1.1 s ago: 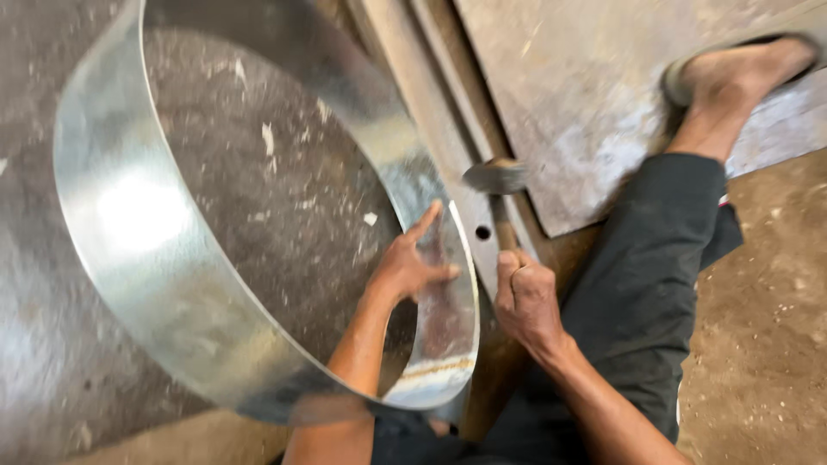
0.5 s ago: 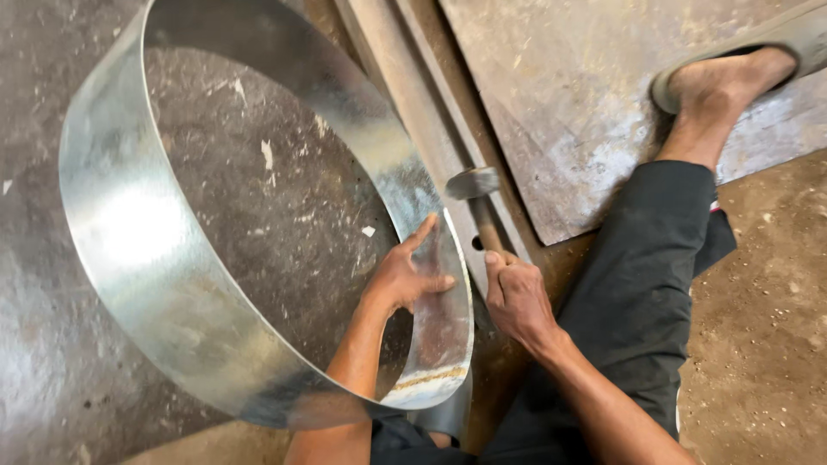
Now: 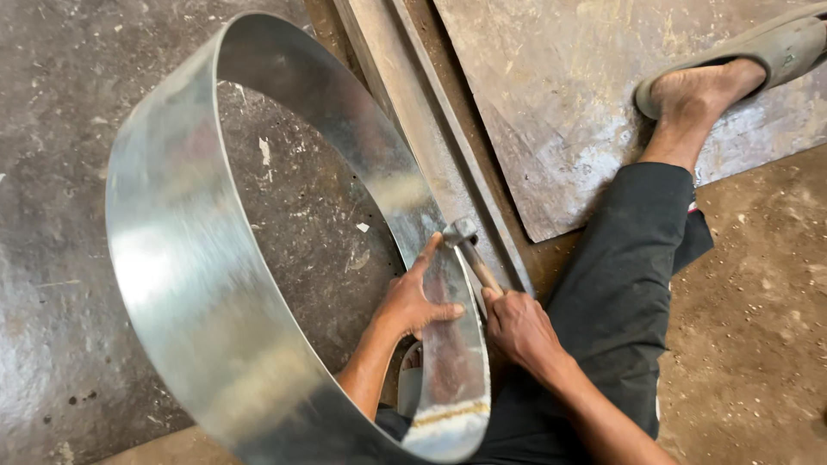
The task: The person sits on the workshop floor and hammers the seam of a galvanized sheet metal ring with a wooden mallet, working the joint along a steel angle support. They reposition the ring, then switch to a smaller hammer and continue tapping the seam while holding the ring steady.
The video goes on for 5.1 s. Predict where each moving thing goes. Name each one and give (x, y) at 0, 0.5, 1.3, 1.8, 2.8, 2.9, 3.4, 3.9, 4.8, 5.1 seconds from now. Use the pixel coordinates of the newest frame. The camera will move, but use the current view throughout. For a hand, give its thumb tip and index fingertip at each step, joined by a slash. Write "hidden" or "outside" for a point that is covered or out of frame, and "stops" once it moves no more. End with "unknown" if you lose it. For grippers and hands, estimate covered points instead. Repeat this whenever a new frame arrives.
galvanized sheet metal ring: (297, 245) (270, 282) (270, 260) (272, 254) (273, 244) (276, 248) (281, 241) (274, 244) stops
wooden-handled metal hammer: (476, 262) (476, 275) (483, 264) (506, 265) (490, 263) (481, 255) (500, 262) (497, 254) (482, 250) (472, 254)
left hand: (461, 316)/(430, 234) (445, 280)/(406, 210) (444, 280)/(417, 210) stops
right hand: (485, 295)/(497, 315) (486, 307)/(499, 332) (494, 300)/(501, 322) (501, 297)/(504, 319) (490, 294)/(500, 315) (491, 290)/(500, 313) (496, 294)/(502, 315) (504, 292)/(509, 318) (491, 288)/(499, 312) (485, 287)/(495, 309)

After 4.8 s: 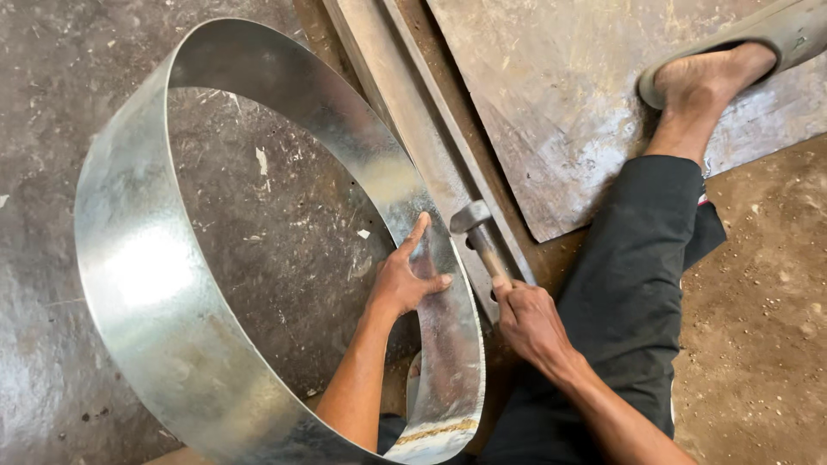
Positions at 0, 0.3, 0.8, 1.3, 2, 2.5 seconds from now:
galvanized sheet metal ring: (278, 256) (276, 255) (275, 248) (279, 246) (272, 234) (280, 240)
wooden-handled metal hammer: (486, 249) (476, 254) (501, 255) (489, 238) (494, 233) (472, 245)
right hand: (497, 288)/(506, 312) (490, 287)/(501, 309) (496, 286)/(501, 304) (496, 276)/(501, 298) (497, 275)/(503, 298) (481, 267)/(492, 288)

